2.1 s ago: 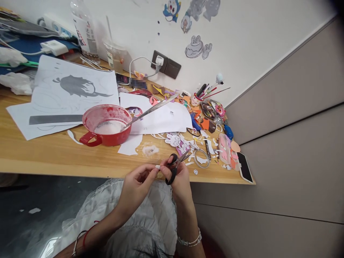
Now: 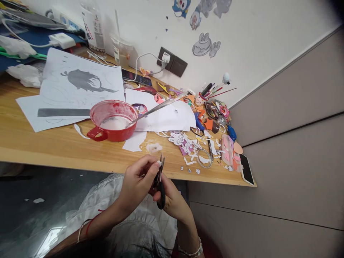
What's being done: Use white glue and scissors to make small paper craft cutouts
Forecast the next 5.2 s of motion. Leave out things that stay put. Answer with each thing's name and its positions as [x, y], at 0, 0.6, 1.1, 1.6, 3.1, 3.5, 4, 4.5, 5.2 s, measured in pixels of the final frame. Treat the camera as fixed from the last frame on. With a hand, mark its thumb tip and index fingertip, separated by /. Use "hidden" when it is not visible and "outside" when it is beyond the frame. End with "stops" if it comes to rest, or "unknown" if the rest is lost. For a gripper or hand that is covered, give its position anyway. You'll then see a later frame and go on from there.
black-handled scissors: [160, 181] [159, 183] [160, 184] [180, 165] [164, 149] [177, 148] [176, 149] [176, 148] [175, 151]
left hand: [158, 162]/[157, 170] [155, 164]/[153, 172] [155, 163]/[154, 171] [158, 170]/[159, 174] [148, 165]/[147, 171] stops
right hand: [152, 200]/[148, 185] [149, 197]/[153, 191] [151, 203]/[153, 193] [160, 166]/[171, 164] [166, 154]/[164, 149] [185, 151]/[183, 148] [185, 148]/[185, 147] [186, 145]/[185, 148] [182, 152]/[183, 154]

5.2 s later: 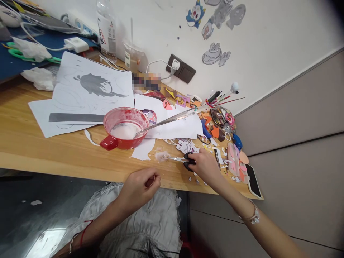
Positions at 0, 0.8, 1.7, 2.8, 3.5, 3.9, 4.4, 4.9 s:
black-handled scissors: [183, 161] [184, 160] [181, 156] [180, 154] [180, 157] [181, 154] [178, 154] [176, 152]
right hand: [190, 162]/[191, 163] [191, 163]/[193, 164] [189, 158]/[191, 160] [190, 155]/[191, 156] [188, 156]/[190, 157] [191, 152]/[190, 153] [188, 152]/[187, 154] [186, 149]/[186, 152]

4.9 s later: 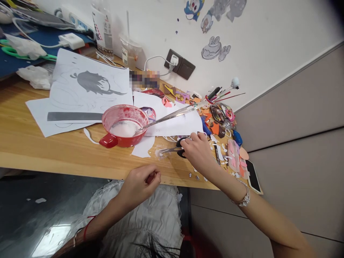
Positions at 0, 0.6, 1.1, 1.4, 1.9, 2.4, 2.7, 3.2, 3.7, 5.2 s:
black-handled scissors: [176, 149] [177, 150] [175, 152] [177, 150] [185, 163] [193, 164] [184, 165] [172, 171] [173, 170] [173, 167]
tiny white paper cutout: hidden hidden hidden hidden [150, 153] [156, 159] [151, 154] stops
left hand: [158, 173]/[157, 179] [159, 173]/[157, 179] [158, 174]/[157, 180] [154, 169]/[153, 174] [150, 159]/[149, 158] [155, 161]/[156, 160] [148, 160]/[149, 156] [149, 158]/[152, 156] [147, 157]/[148, 156] [147, 155]/[147, 154]
right hand: [186, 146]/[186, 149] [187, 148]/[187, 150] [183, 149]/[183, 151] [186, 150]/[187, 149] [189, 164]/[191, 163] [195, 171]/[200, 170] [187, 171]/[190, 170] [176, 176]/[181, 177] [177, 176]/[183, 178] [177, 173]/[183, 174]

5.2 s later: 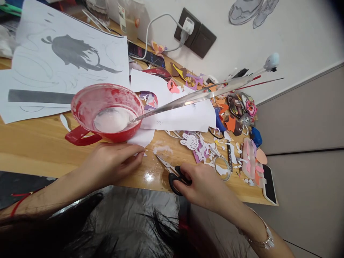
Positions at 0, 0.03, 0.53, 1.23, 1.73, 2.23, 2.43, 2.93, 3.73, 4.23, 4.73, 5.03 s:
black-handled scissors: [173, 172] [173, 172] [173, 164] [185, 159] [175, 162] [175, 163] [173, 163] [173, 164] [173, 164] [171, 164] [175, 163] [174, 164]
tiny white paper cutout: [145, 151] [145, 151] [145, 151] [154, 149] [154, 150] stops
left hand: [141, 156]/[141, 153] [141, 156]/[141, 153] [140, 155]/[140, 154] [147, 155]/[152, 149] [147, 156]/[151, 150] stops
right hand: [178, 181]/[186, 182] [178, 180]/[186, 182] [177, 173]/[185, 175] [189, 165]/[195, 165] [182, 169]/[189, 168] [181, 169]/[187, 168] [180, 170]/[187, 168] [180, 170]/[187, 168] [179, 169]/[186, 167] [178, 170]/[184, 168] [183, 171]/[190, 167] [182, 171]/[188, 167]

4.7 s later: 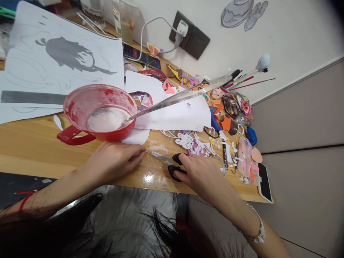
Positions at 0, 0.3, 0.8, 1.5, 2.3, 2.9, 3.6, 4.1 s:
black-handled scissors: [169, 162] [169, 163] [170, 165] [207, 178] [230, 195] [226, 193] [247, 189] [234, 197]
tiny white paper cutout: [147, 150] [147, 151] [148, 152] [150, 151] [191, 219] [190, 211] [185, 196] [190, 198]
left hand: [143, 153]/[143, 150] [142, 154]/[144, 150] [143, 154]/[146, 147] [145, 158]/[147, 152] [183, 228]/[187, 208] [183, 213]/[188, 203] [181, 197]/[184, 189] [183, 197]/[192, 198]
right hand: [177, 170]/[184, 166] [176, 170]/[183, 166] [177, 172]/[183, 169] [212, 185]/[215, 188] [235, 177]/[247, 192] [227, 180]/[240, 189] [226, 177]/[248, 181] [201, 206]/[214, 192]

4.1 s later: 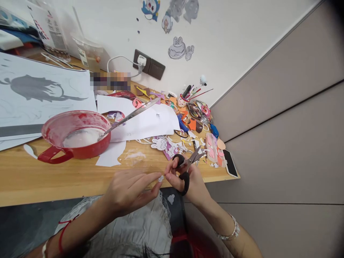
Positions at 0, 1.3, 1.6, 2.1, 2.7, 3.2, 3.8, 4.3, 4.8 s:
black-handled scissors: [186, 166] [219, 155] [218, 155] [219, 155] [207, 125] [203, 122] [181, 148] [169, 160] [169, 172]
tiny white paper cutout: [161, 178] hidden hidden hidden hidden hidden hidden [149, 160] [144, 159]
right hand: [166, 178]/[175, 168] [218, 158]/[221, 157] [217, 159]/[219, 158] [219, 157]/[221, 156] [205, 122]/[207, 119] [203, 118]/[205, 116] [165, 148]/[172, 148] [152, 160]/[160, 158] [147, 166]/[160, 165]

